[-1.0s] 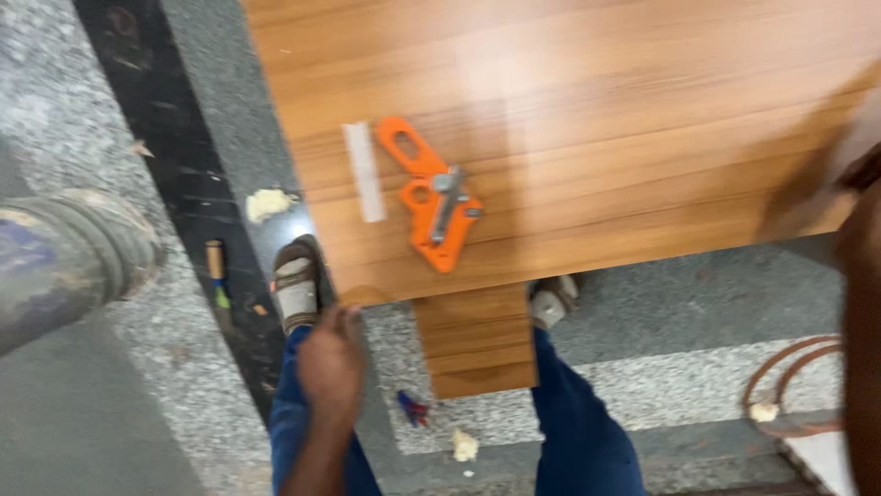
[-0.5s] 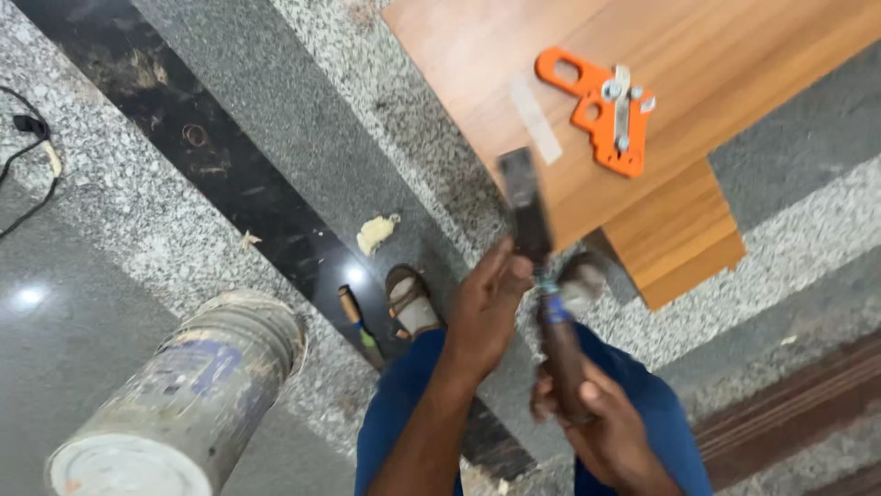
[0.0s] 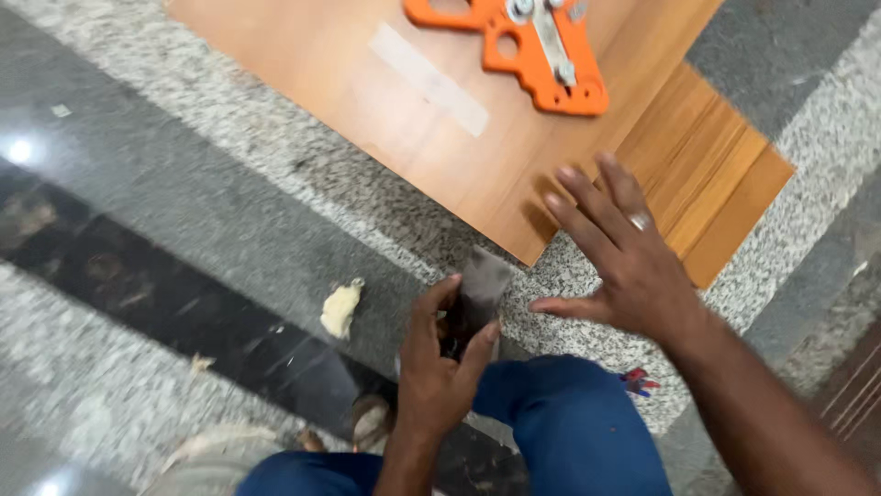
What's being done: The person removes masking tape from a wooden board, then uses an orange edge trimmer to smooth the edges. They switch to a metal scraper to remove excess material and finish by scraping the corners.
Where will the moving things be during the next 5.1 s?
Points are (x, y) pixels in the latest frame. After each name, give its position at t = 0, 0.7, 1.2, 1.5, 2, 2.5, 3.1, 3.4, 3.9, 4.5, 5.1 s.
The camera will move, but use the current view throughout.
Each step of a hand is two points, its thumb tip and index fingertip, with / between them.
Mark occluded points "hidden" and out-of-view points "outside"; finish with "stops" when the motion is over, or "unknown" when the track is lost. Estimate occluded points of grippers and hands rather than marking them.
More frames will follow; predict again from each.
wide metal chisel scraper with wooden handle: (476, 303) (517, 261) (528, 252) (528, 254) (528, 247) (527, 245) (531, 248) (530, 248) (532, 247) stops
left hand: (484, 315)/(452, 269) (517, 267)/(524, 261) (528, 258)/(538, 254) (529, 259)/(544, 252) (524, 261)/(544, 249) (522, 258)/(543, 246) (525, 261)/(546, 253) (525, 260)/(545, 254) (530, 258)/(553, 251) (532, 256)/(554, 243) (532, 243)/(545, 227)
right hand: (532, 300)/(551, 193) (497, 277)/(543, 185) (505, 258)/(542, 179) (507, 256)/(542, 178) (517, 250)/(563, 175) (527, 258)/(578, 203) (514, 258)/(556, 186) (514, 259)/(559, 186) (515, 256)/(555, 187) (514, 259)/(552, 186) (514, 253)/(560, 181)

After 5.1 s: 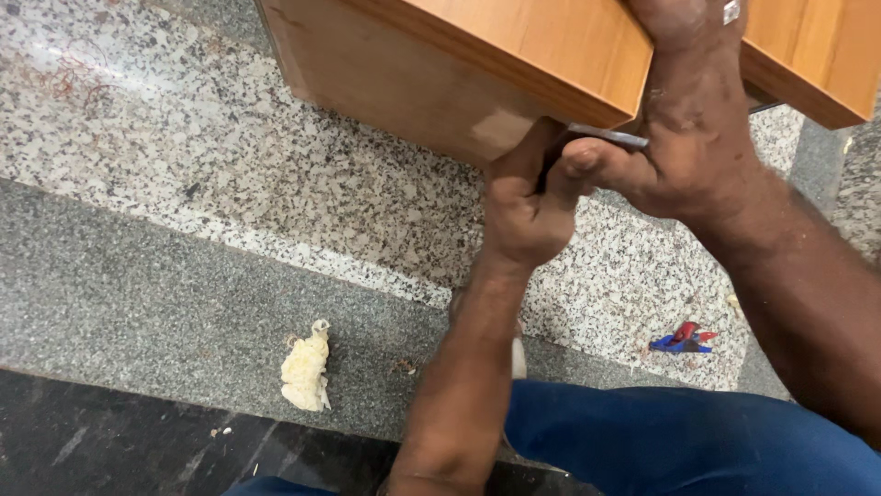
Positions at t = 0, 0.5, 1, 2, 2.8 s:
wide metal chisel scraper with wooden handle: (595, 139) (596, 140) (607, 140) (568, 209) (594, 176)
left hand: (583, 147)/(587, 125) (587, 159)/(596, 147) (600, 152)/(608, 148) (588, 212)/(577, 216) (597, 192)/(578, 199)
right hand: (565, 167)/outside (571, 165)/outside (582, 156)/outside (613, 195)/(604, 184) (589, 223)/(664, 4)

